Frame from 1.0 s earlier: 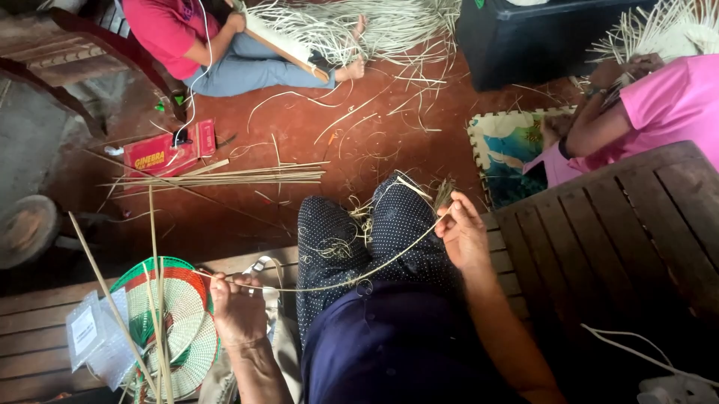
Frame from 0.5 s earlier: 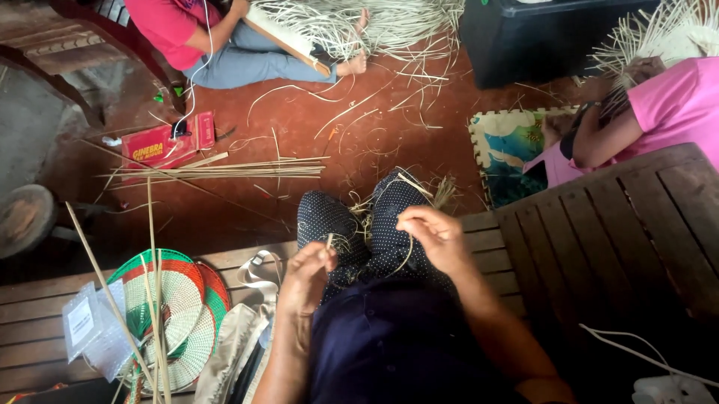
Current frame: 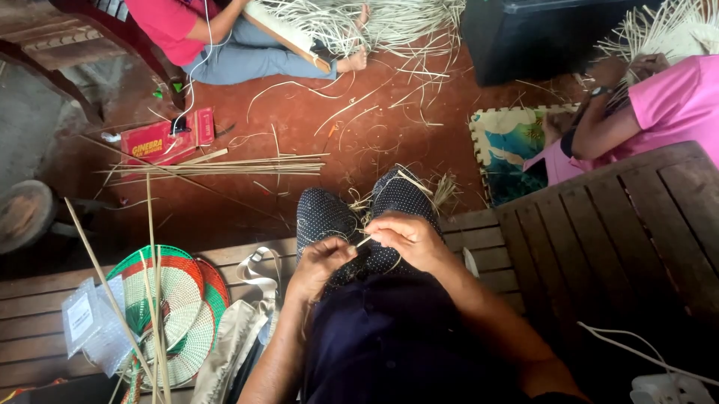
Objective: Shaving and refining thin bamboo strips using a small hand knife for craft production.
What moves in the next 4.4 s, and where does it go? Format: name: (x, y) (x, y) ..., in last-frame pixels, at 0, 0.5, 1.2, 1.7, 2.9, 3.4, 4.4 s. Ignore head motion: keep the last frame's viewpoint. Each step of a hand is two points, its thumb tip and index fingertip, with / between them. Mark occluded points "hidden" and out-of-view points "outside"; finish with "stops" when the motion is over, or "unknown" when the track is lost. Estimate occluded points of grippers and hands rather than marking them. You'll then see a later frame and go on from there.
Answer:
thin flexible bamboo strip: (388, 268) (389, 268) (360, 285) (356, 281) (350, 288) (348, 285) (117, 397)
left hand: (356, 250)/(354, 255) (355, 253)/(355, 255) (328, 243)/(332, 242) (310, 234)/(316, 239) (297, 250)/(305, 251) (288, 250)/(302, 252) outside/(113, 397)
right hand: (376, 235)/(368, 229) (372, 239)/(363, 234) (357, 220)/(348, 209) (372, 204)/(376, 220) (379, 211)/(364, 226) (375, 219)/(374, 227) (395, 215)/(394, 216)

